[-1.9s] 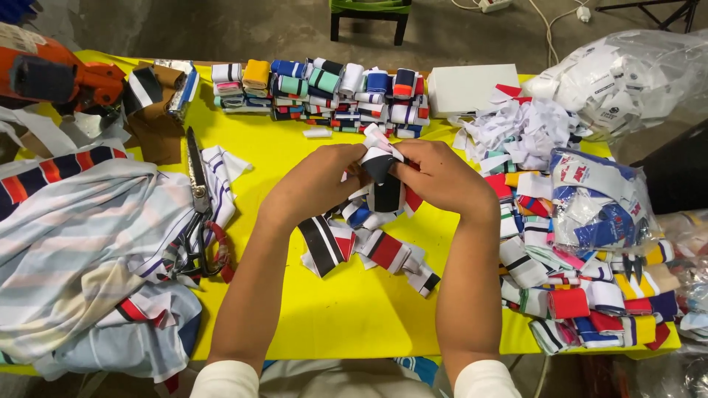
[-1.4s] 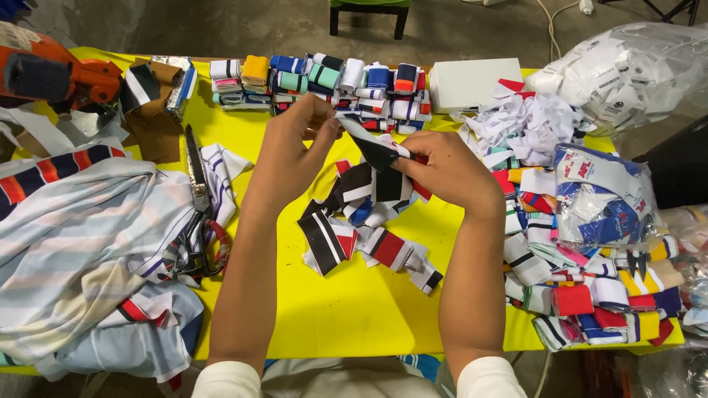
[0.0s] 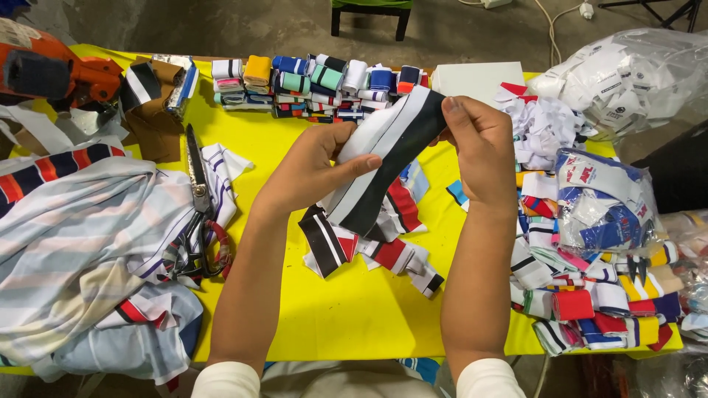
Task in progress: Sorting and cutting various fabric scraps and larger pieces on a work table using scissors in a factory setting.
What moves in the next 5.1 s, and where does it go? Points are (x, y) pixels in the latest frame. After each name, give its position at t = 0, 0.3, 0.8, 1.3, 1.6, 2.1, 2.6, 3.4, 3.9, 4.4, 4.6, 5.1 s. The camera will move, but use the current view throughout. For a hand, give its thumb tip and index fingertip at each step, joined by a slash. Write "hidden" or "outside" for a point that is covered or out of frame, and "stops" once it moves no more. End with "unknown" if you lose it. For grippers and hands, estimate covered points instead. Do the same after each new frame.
black and white fabric strip: (387, 149) (385, 136) (386, 121) (363, 119) (337, 118) (328, 119) (321, 106) (309, 151) (362, 177) (406, 142) (406, 139) (406, 177)
left hand: (375, 161)/(370, 144) (369, 145)/(367, 138) (314, 123)/(322, 111) (251, 86)/(252, 74) (187, 78)/(190, 59) (135, 79)/(153, 65) (103, 87)/(139, 69) (111, 77)/(152, 78) (373, 140)/(373, 137) (368, 185)/(366, 111) (348, 176)/(347, 110) (382, 185)/(379, 120)
right hand: (452, 98)/(426, 117) (449, 97)/(431, 109) (466, 102)/(465, 84) (455, 138)/(452, 108) (453, 149)/(453, 121) (504, 108)/(512, 94) (526, 95)/(531, 87) (450, 122)/(447, 108) (378, 159)/(368, 152) (504, 97)/(494, 105) (552, 89)/(549, 89) (420, 125)/(417, 121)

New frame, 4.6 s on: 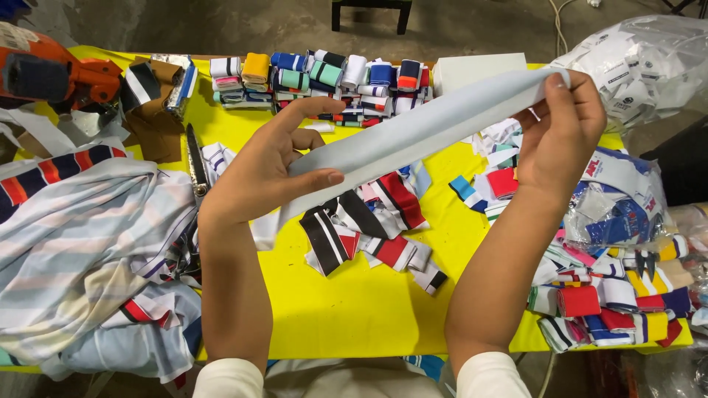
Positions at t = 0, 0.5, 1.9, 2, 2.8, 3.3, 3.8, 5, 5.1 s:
black and white fabric strip: (404, 136) (405, 175) (370, 171) (369, 180) (367, 181) (368, 178) (367, 171) (373, 167) (373, 166)
left hand: (344, 176)/(342, 109) (380, 184)/(376, 118) (359, 140)/(374, 122) (367, 151)/(386, 132) (376, 143)/(378, 128) (373, 136)/(377, 131) (368, 129)/(367, 139) (368, 133)/(368, 118) (369, 132)/(369, 117)
right hand: (554, 82)/(551, 82) (418, 122)/(414, 118) (433, 118)/(416, 103) (399, 143)/(390, 120) (394, 145)/(386, 130) (396, 132)/(390, 124) (398, 124)/(388, 129) (389, 130)/(384, 118) (389, 131)/(383, 119)

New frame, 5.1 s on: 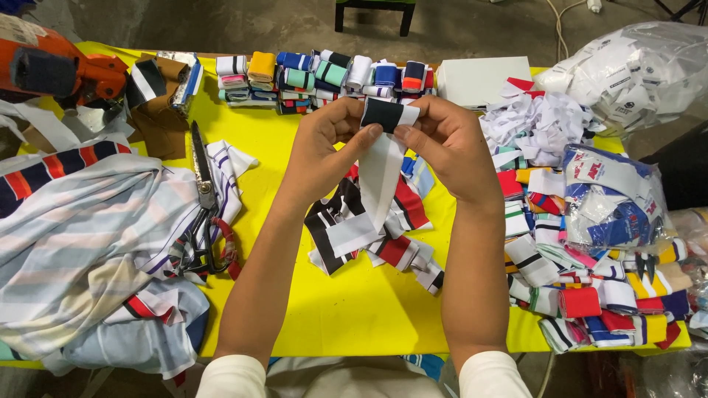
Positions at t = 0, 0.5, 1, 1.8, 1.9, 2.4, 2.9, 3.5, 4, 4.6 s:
left hand: (378, 130)/(378, 115) (369, 128)/(380, 114) (357, 126)/(381, 117) (372, 130)/(378, 102) (372, 130)/(379, 101) (382, 133)/(372, 82) (376, 134)/(380, 117) (373, 130)/(385, 108) (367, 134)/(388, 118) (377, 130)/(386, 105)
right hand: (398, 129)/(392, 118) (400, 130)/(393, 114) (420, 119)/(399, 115) (405, 110)/(397, 103) (398, 114)/(391, 107) (397, 121)/(387, 120) (397, 121)/(389, 117) (395, 126)/(390, 112) (408, 129)/(401, 114) (403, 127)/(394, 118)

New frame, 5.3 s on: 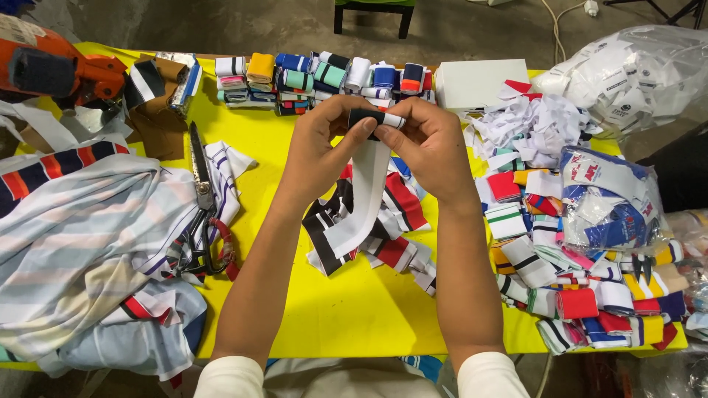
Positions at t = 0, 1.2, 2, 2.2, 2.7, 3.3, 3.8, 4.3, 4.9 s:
black and white fabric strip: (370, 168) (369, 175) (259, 124) (223, 124) (156, 97) (373, 173) (394, 145) (450, 138) (422, 157)
left hand: (371, 125)/(375, 109) (375, 127)/(384, 112) (176, 63)/(182, 64) (100, 76)/(107, 74) (112, 67)/(115, 65) (380, 150)/(394, 128) (391, 167)/(389, 118) (400, 192)/(402, 170) (368, 176)/(366, 124)
right hand: (379, 127)/(377, 120) (381, 120)/(372, 83) (328, 192)/(318, 181) (344, 187)/(340, 187) (373, 157)/(370, 158) (395, 149)/(388, 128) (436, 103)/(438, 103) (535, 85)/(540, 83) (427, 133)/(426, 124)

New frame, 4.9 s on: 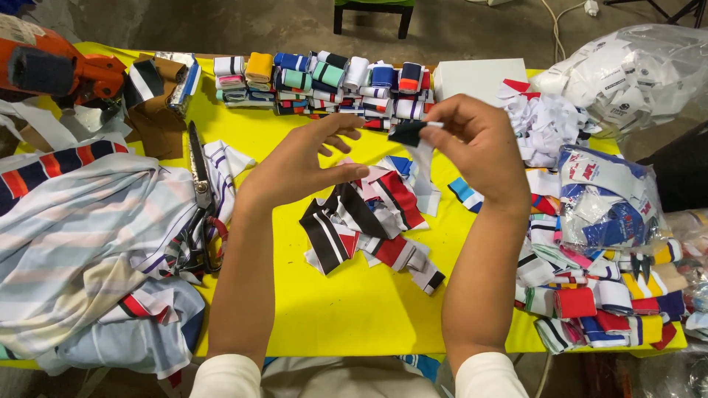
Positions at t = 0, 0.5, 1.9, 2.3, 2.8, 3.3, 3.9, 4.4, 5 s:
black and white fabric strip: (418, 155) (381, 169) (385, 159) (381, 162) (384, 160) (375, 155) (325, 113) (248, 105) (182, 95)
left hand: (364, 174)/(362, 122) (374, 152)/(384, 141) (365, 149)/(377, 126) (357, 131)/(370, 126) (370, 128)/(376, 101) (376, 127)/(373, 122) (297, 85)/(292, 80) (132, 79)/(132, 68) (125, 81)/(118, 67)
right hand: (423, 131)/(422, 122) (387, 151)/(381, 139) (394, 139)/(392, 125) (415, 134)/(397, 124) (399, 128)/(403, 117) (385, 125)/(384, 107) (348, 170)/(343, 166) (369, 167)/(370, 172) (388, 146)/(386, 161)

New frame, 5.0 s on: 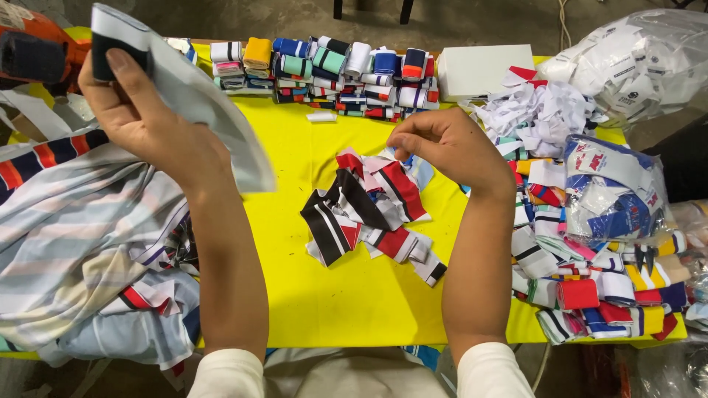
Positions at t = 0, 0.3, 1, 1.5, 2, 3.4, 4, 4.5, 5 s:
black and white fabric strip: (177, 83) (308, 97) (396, 123) (432, 116) (414, 123) (375, 147) (382, 147) (378, 144) (374, 144)
left hand: (117, 68)/(109, 53) (303, 82)/(300, 68) (395, 138)/(388, 110) (391, 164)/(391, 144) (398, 165)/(391, 153) (374, 138)/(359, 135) (363, 128)/(380, 107) (343, 123)/(369, 110) (368, 124)/(374, 108)
right hand: (392, 136)/(389, 152) (390, 123)/(386, 110) (429, 95)/(431, 90) (483, 73)/(486, 76) (466, 82)/(469, 82) (388, 142)/(394, 122) (404, 127)/(399, 112) (432, 117)/(401, 111) (394, 117)/(394, 96)

